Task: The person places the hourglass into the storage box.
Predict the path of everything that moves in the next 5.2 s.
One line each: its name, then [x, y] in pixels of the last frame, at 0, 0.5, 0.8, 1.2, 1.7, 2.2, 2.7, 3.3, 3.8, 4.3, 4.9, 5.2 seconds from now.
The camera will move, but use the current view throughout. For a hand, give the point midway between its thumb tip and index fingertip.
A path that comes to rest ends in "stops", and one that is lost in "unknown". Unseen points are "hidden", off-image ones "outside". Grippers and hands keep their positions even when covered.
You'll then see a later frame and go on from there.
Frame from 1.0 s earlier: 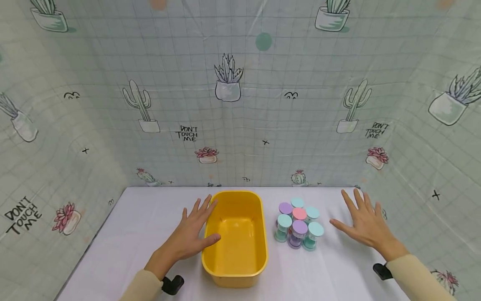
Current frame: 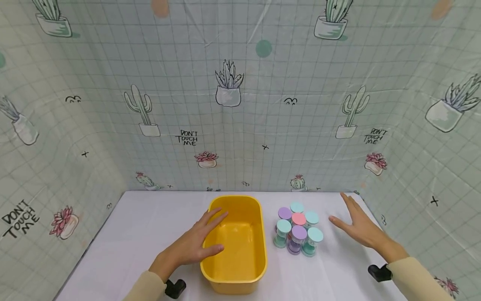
teal hourglass: [310, 222] [310, 222] [310, 222] [310, 222] [310, 221] [312, 220] [313, 220] [317, 206] [307, 188] [282, 185] [250, 195] [240, 203]
right hand: [336, 204] [326, 204] [316, 205] [307, 210] [305, 218] [306, 215] [307, 216] [312, 199] [303, 181] [278, 178] [246, 191] [237, 198]

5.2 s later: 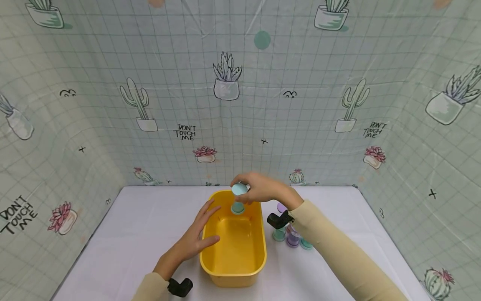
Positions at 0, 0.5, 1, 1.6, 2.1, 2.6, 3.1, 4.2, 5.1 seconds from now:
teal hourglass: [239, 198] [233, 206] [227, 214] stops
right hand: [235, 193] [229, 202] [224, 208] [224, 211] [222, 210] [223, 210] [244, 193] [289, 200] [293, 200]

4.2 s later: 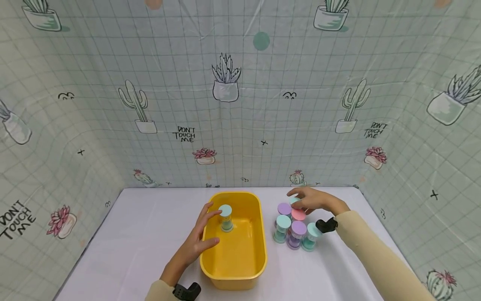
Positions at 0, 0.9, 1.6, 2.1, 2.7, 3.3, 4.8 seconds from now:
teal hourglass: [295, 202] [298, 201] [298, 202] [298, 201] [298, 201] [298, 201] [258, 182]
right hand: [290, 201] [293, 201] [293, 202] [293, 202] [293, 202] [294, 201] [256, 179]

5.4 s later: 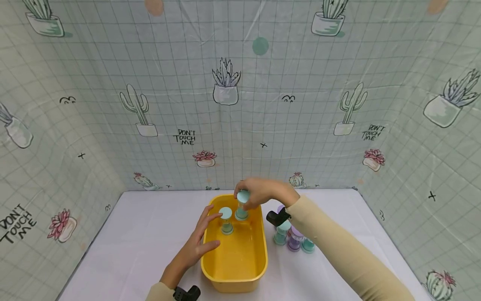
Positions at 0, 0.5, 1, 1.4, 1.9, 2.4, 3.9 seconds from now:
teal hourglass: [242, 205] [240, 212] [239, 217] stops
right hand: [242, 202] [240, 212] [238, 214] [238, 216] [238, 217] [238, 216] [291, 200]

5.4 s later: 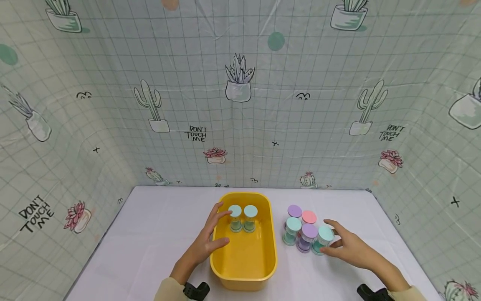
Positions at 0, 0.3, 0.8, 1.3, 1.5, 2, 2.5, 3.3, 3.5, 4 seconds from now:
teal hourglass: [322, 240] [322, 240] [323, 241] [340, 239] [349, 231] [341, 210] [294, 205] [247, 223] [241, 227] [235, 232]
right hand: [322, 234] [321, 232] [320, 235] [337, 231] [345, 222] [337, 201] [289, 199] [243, 219] [238, 222] [232, 226]

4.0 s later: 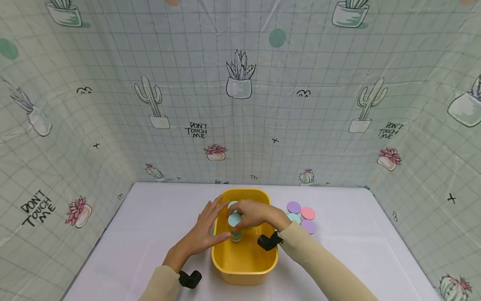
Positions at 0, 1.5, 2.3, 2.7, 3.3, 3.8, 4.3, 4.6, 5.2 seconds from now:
right hand: [232, 223] [233, 224] [245, 210] [273, 197] [292, 199] [292, 204] [289, 205] [287, 202] [282, 201]

